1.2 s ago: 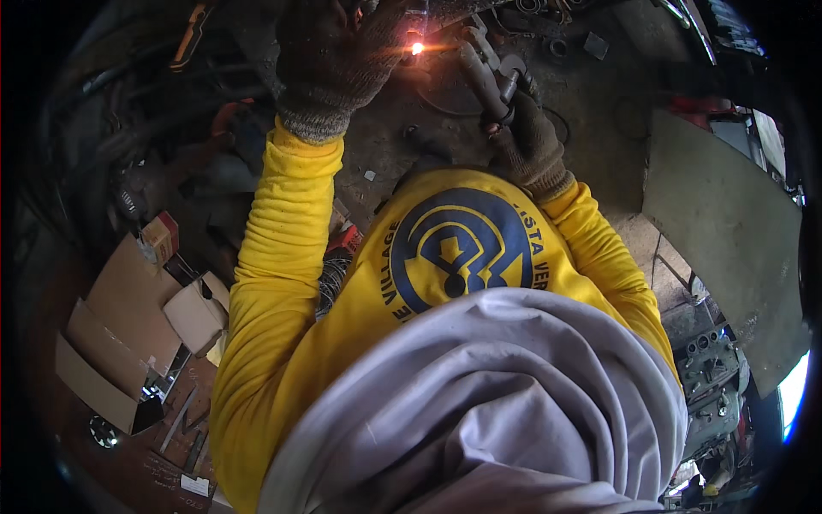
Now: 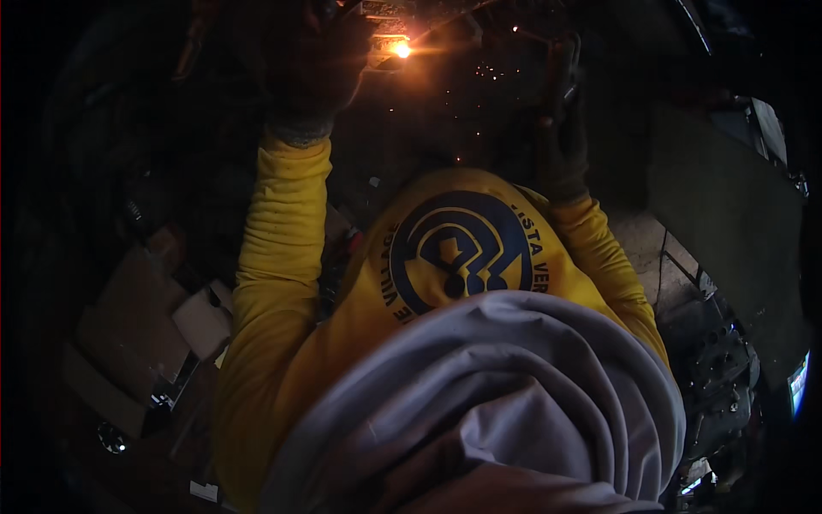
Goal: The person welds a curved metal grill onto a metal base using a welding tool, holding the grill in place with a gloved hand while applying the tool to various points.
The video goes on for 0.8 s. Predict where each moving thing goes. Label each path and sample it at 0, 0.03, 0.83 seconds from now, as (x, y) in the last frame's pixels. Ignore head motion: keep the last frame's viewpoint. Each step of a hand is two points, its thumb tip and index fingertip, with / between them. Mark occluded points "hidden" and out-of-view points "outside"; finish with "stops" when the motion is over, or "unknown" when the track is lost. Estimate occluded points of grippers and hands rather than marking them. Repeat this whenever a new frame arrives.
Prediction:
welding electrode holder: (560, 77) (562, 77) (639, 90)
curved metal grill: (385, 23) (383, 24) outside
left hand: (372, 14)/outside (368, 13)/outside (289, 45)/(277, 20)
right hand: (540, 120)/(548, 91) (542, 121)/(553, 93) (611, 114)/(632, 104)

